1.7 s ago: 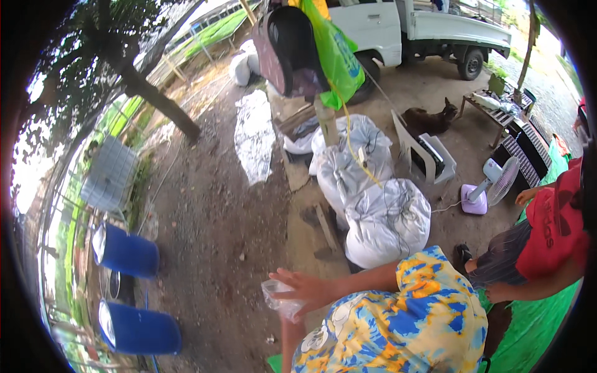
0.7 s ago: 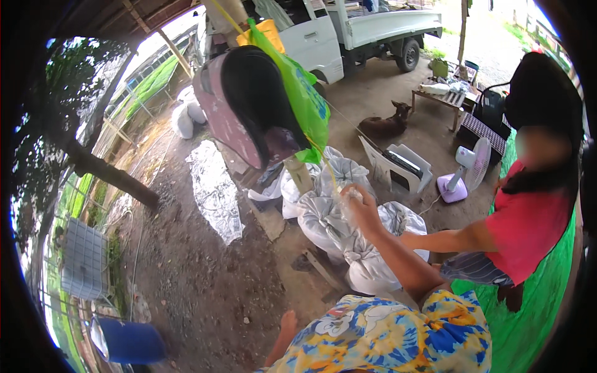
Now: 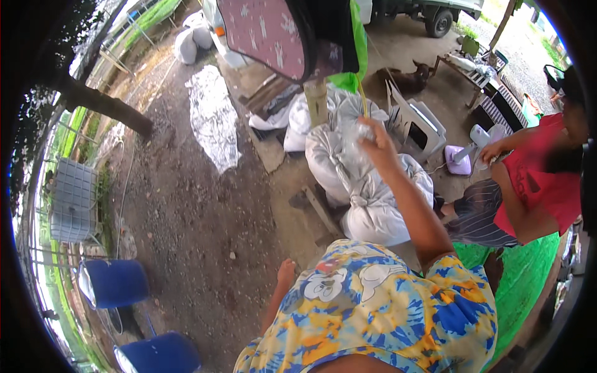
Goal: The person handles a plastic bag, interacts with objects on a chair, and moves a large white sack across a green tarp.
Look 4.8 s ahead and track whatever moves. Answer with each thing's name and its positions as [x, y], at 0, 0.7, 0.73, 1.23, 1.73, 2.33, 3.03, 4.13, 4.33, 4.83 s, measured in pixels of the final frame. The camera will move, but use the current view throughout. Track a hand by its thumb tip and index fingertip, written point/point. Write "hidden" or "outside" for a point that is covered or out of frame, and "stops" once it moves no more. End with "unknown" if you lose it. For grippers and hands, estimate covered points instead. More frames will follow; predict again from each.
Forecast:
crumpled clear plastic bag: [358, 139] [330, 230] [332, 229] [332, 222] [301, 132] [313, 113] hidden hidden hidden hidden
left hand: [292, 263]/[292, 264] [332, 246]/[324, 232] [334, 246]/[324, 231] [338, 225]/[337, 219] [300, 138]/[297, 135] [310, 116]/[310, 113] [320, 120]/[319, 114] [341, 224]/[340, 218] [357, 216]/[359, 210] [363, 208]/[361, 200]
right hand: [360, 141]/[362, 120] [334, 228]/[336, 218] [335, 228]/[338, 220] [370, 244]/[372, 235] [360, 234]/[364, 228] [352, 250]/[359, 247] [356, 243]/[366, 239] [388, 294]/[392, 291] [391, 313]/[394, 311] [359, 352]/[360, 353]

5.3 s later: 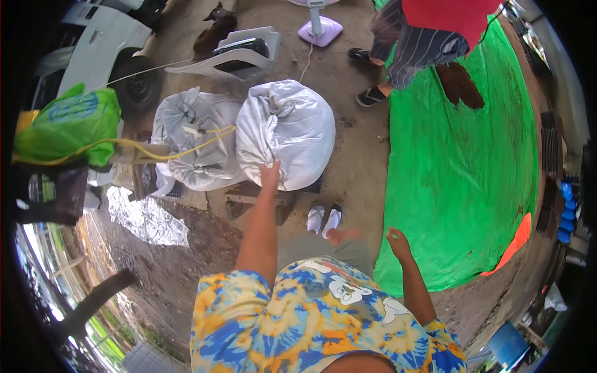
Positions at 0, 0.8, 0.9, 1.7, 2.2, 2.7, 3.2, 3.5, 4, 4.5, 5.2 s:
large white sack: [285, 134] [299, 134] [300, 141] [332, 150] [354, 157] [376, 158] [396, 159] [414, 156] [438, 164] [448, 150] [471, 139]
left hand: [276, 161]/[266, 165] [317, 182]/[312, 191] [321, 184]/[315, 194] [373, 202]/[366, 203] [414, 205]/[410, 209] [433, 205]/[430, 206] [453, 196]/[450, 198] [474, 189]/[469, 190] [487, 198]/[483, 201] [499, 182]/[494, 185] [501, 219]/[495, 221]
right hand: [386, 234]/[389, 228] [314, 121]/[312, 114] [330, 127]/[330, 120] [397, 137]/[392, 130] [423, 146]/[419, 144] [440, 149]/[435, 148] [453, 139]/[449, 138] [464, 131]/[459, 130] [487, 148]/[484, 146] [491, 129]/[487, 128] [538, 163]/[537, 161]

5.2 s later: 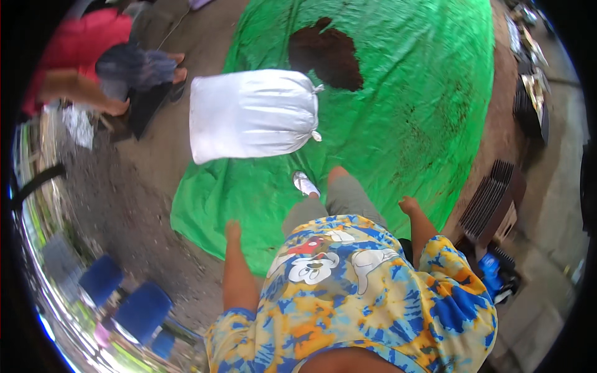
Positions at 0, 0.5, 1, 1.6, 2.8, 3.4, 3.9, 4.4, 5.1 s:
left hand: [242, 215]/[238, 212] [309, 186]/[304, 180] [424, 160]/[420, 154] [489, 148]/[486, 141] [554, 161]/[548, 151] [544, 123]/[534, 107] [540, 89]/[529, 73] [523, 51]/[510, 39] unknown
right hand: [402, 196]/[406, 192] [440, 209]/[442, 205] [429, 269]/[425, 269] [470, 254]/[468, 254] [552, 196]/[547, 186] [548, 151]/[540, 145] [541, 110]/[537, 109] [530, 73]/[525, 73] outside

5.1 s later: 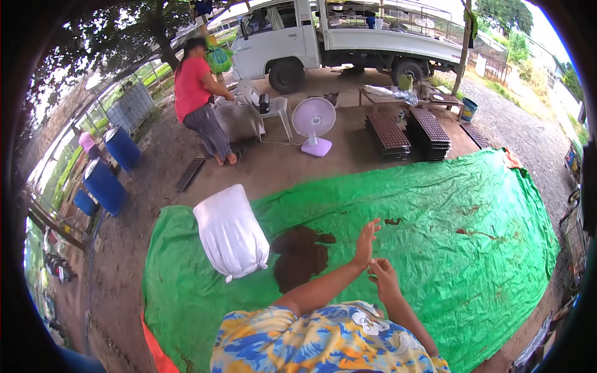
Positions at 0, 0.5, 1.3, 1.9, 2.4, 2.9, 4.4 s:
left hand: [369, 225]/[377, 220] [367, 169]/[368, 167] [375, 104]/[372, 103] [383, 80]/[380, 80] [348, 62]/[355, 63] [338, 49]/[345, 51] [335, 39]/[341, 40]
right hand: [374, 261]/[373, 262] [382, 193]/[379, 197] [380, 121]/[378, 126] [375, 98]/[372, 100] [363, 77]/[362, 78] [350, 61]/[348, 62] [340, 48]/[340, 49]

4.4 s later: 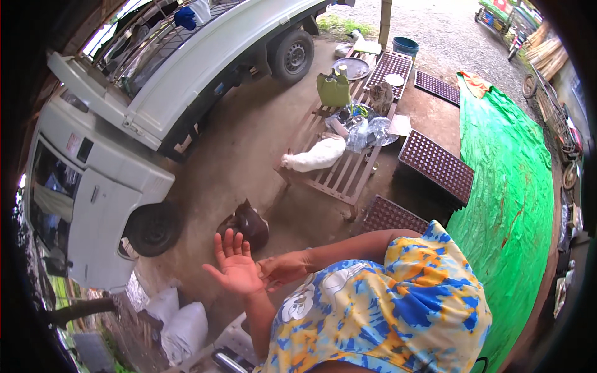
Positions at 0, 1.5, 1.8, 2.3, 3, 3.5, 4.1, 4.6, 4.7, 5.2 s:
left hand: [204, 266]/[218, 235] [254, 102]/[281, 91] [309, 88]/[335, 89] [289, 171]/[290, 175] [310, 152]/[310, 155] [304, 175]/[304, 175] [287, 157]/[287, 160] [264, 84]/[279, 83] [264, 85]/[279, 84] [265, 95]/[278, 92]
right hand: [261, 276]/[259, 275] [284, 137]/[279, 143] [320, 140]/[314, 138] [362, 253]/[360, 259] [355, 213]/[351, 222] [371, 221]/[374, 224] [361, 184]/[364, 183] [283, 121]/[286, 116] [281, 120]/[284, 116] [288, 124]/[286, 126]

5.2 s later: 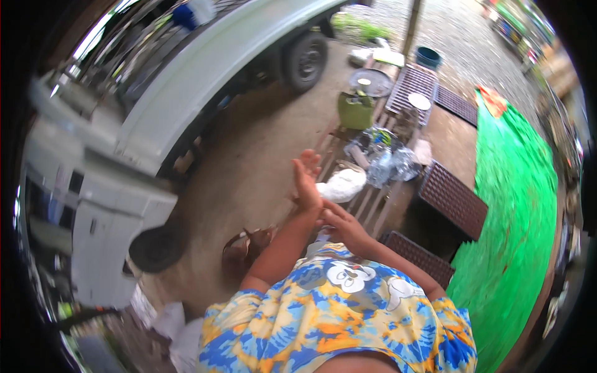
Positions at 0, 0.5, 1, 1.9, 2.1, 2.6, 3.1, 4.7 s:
left hand: [293, 162]/[308, 152] [235, 206]/[242, 193] [177, 282]/[180, 266] outside outside outside [412, 293]/[413, 290] outside
right hand: [326, 215]/[318, 203] [281, 238]/[273, 234] [211, 285]/[214, 284] [277, 363]/[285, 361] outside outside outside outside

